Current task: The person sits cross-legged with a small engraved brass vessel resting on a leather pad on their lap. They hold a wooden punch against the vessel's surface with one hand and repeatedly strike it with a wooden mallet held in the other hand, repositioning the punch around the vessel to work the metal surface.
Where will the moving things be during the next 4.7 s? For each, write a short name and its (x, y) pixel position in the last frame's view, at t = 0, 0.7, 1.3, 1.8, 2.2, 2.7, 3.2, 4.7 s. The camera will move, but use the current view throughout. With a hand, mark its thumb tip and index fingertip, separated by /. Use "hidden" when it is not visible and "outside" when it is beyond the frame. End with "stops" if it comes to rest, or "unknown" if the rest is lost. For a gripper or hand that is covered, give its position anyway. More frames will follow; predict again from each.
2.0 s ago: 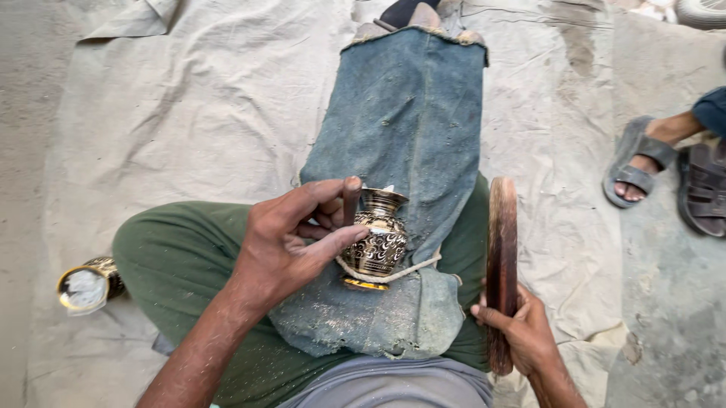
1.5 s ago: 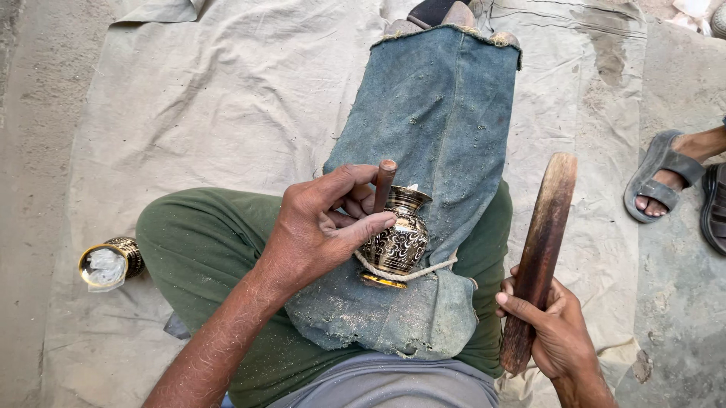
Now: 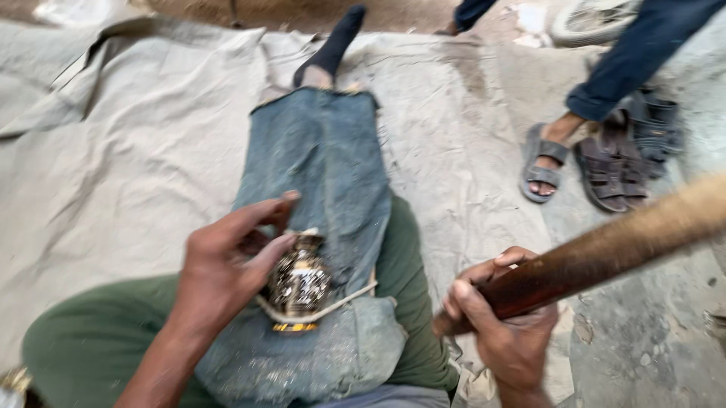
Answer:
flat dark wooden mallet: (590, 258) (393, 309) (399, 312) (461, 272) (459, 243) (446, 234) (440, 233) (434, 243)
slim brown punch: (284, 218) (360, 315) (304, 284) (295, 248) (314, 242) (340, 243) stops
left hand: (293, 243)/(288, 197) (362, 342)/(367, 296) (313, 312)/(306, 269) (306, 279)/(301, 236) (323, 276)/(319, 227) (335, 272)/(350, 224) (333, 277)/(349, 227) (334, 277)/(343, 228)
right hand: (464, 291)/(495, 262) (368, 344)/(378, 323) (375, 350)/(384, 328) (433, 327)/(441, 289) (436, 310)/(443, 291) (451, 290)/(455, 270) (455, 288)/(454, 266) (461, 274)/(460, 245)

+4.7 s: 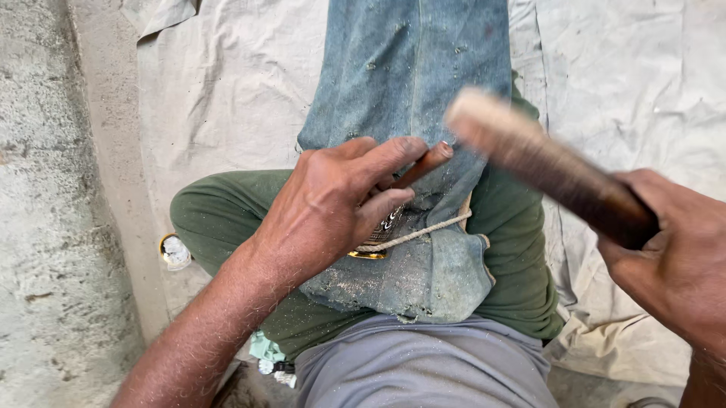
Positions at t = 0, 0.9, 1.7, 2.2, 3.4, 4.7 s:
flat dark wooden mallet: (558, 173) (554, 160) (497, 247) (497, 247) outside (633, 188)
slim brown punch: (420, 168) (412, 170) (326, 117) hidden (301, 200) (410, 199)
left hand: (407, 203)/(423, 146) (405, 203)/(422, 151) (343, 139)/(322, 105) (234, 172)/(198, 106) (309, 238)/(303, 211) (409, 231)/(427, 184)
right hand: (591, 219)/(603, 179) (592, 215)/(595, 183) (489, 263)/(486, 238) (522, 281)/(527, 245) outside (632, 264)/(682, 235)

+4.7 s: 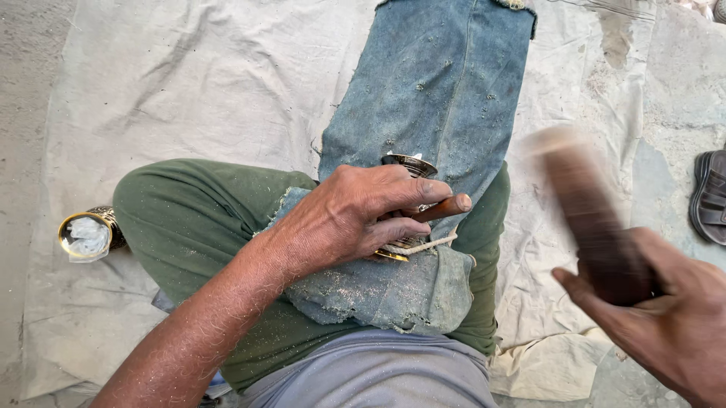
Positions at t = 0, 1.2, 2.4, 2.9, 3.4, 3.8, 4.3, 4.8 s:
flat dark wooden mallet: (596, 227) (675, 235) (681, 190) (656, 164) (582, 193) (567, 202) (619, 162) (607, 126)
slim brown punch: (437, 210) (440, 213) (419, 176) (429, 189) (434, 190) (436, 192) (432, 187) (423, 192)
left hand: (425, 241)/(462, 197) (426, 236)/(457, 199) (419, 212)/(430, 157) (423, 219)/(435, 169) (423, 221)/(438, 171) (424, 220)/(440, 170) (421, 219)/(435, 171) (421, 221)/(432, 173)
right hand: (565, 290)/(598, 270) (583, 294)/(604, 286) (602, 260)/(624, 214) (623, 237)/(617, 202) (628, 235)/(625, 204) (638, 229)/(638, 208) (625, 228)/(622, 195) (584, 210)/(588, 180)

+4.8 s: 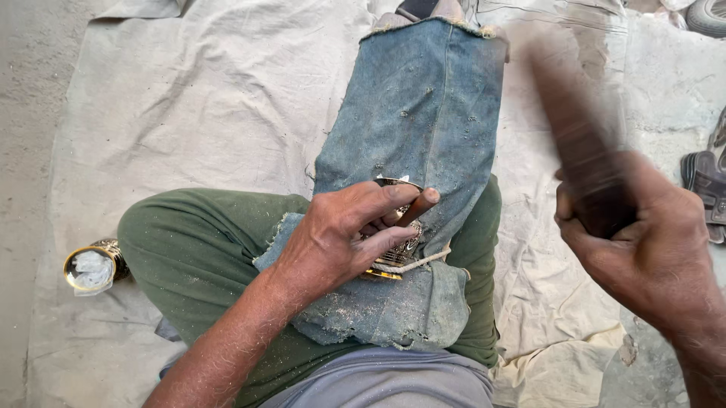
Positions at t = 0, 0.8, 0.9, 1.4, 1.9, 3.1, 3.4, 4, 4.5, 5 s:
flat dark wooden mallet: (581, 142) (616, 113) (478, 181) (569, 226) (665, 150) (557, 214) (569, 222) (554, 228) (640, 217) (610, 185)
slim brown punch: (414, 211) (417, 214) (420, 214) (421, 221) (417, 195) (432, 204) (435, 206) (436, 206) (440, 188) (443, 189)
left hand: (415, 239)/(422, 192) (413, 242)/(425, 195) (414, 243)/(427, 196) (416, 240)/(433, 198) (417, 230)/(420, 175) (421, 235)/(445, 181) (424, 237)/(448, 185) (425, 235)/(456, 185) (430, 222)/(450, 168) (432, 223)/(460, 168)
right hand: (571, 220)/(572, 191) (535, 202)/(556, 171) (545, 217)/(560, 186) (606, 257)/(611, 229) (630, 229)/(621, 220) (563, 261)/(584, 248) (564, 262)/(581, 246) (569, 264)/(595, 247) (563, 254)/(583, 240) (551, 262)/(567, 233)

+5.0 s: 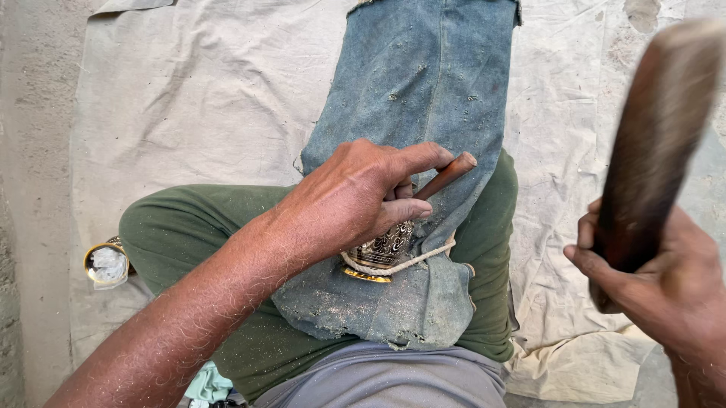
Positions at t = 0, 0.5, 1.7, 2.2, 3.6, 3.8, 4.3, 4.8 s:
flat dark wooden mallet: (649, 164) (565, 199) (595, 176) (601, 183) (560, 174) (564, 176) (659, 139) (580, 167)
left hand: (431, 217)/(461, 155) (428, 218)/(458, 164) (429, 219)/(462, 157) (427, 218)/(457, 157) (428, 215)/(452, 152) (426, 216)/(450, 152) (429, 214)/(449, 151) (427, 211)/(447, 147)
right hand: (575, 252)/(595, 220) (588, 246)/(591, 216) (599, 238)/(597, 213) (599, 240)/(607, 211) (586, 221)/(597, 193) (593, 230)/(607, 210) (615, 223)/(633, 190) (611, 224)/(606, 187)

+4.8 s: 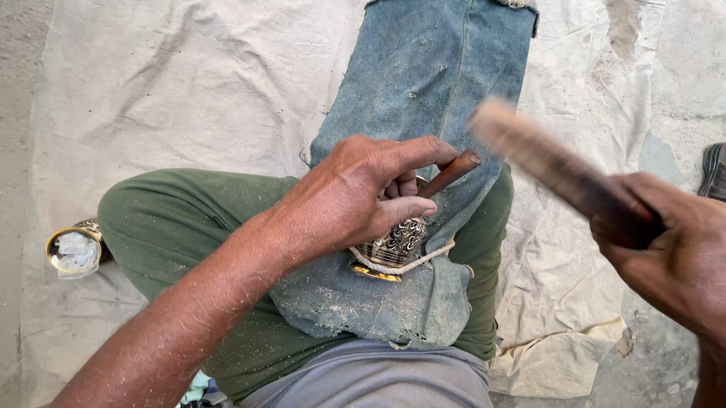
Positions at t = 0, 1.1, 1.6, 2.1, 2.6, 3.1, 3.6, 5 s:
flat dark wooden mallet: (569, 178) (619, 167) (634, 133) (682, 156) (567, 175) (657, 226) (696, 191) (720, 275)
slim brown punch: (446, 177) (444, 184) (441, 166) (445, 172) (439, 168) (425, 211) (422, 208) (436, 223)
left hand: (433, 212)/(458, 149) (430, 220)/(462, 162) (426, 206)/(445, 144) (428, 212)/(452, 151) (426, 206)/(450, 142) (418, 237)/(431, 192) (416, 237)/(427, 187) (424, 248)/(453, 210)
right hand: (594, 233)/(592, 198) (613, 225)/(623, 194) (597, 229)/(613, 194) (602, 207)/(610, 169) (592, 228)/(606, 185) (591, 233)/(627, 188) (581, 268)/(612, 242) (601, 298)/(630, 281)

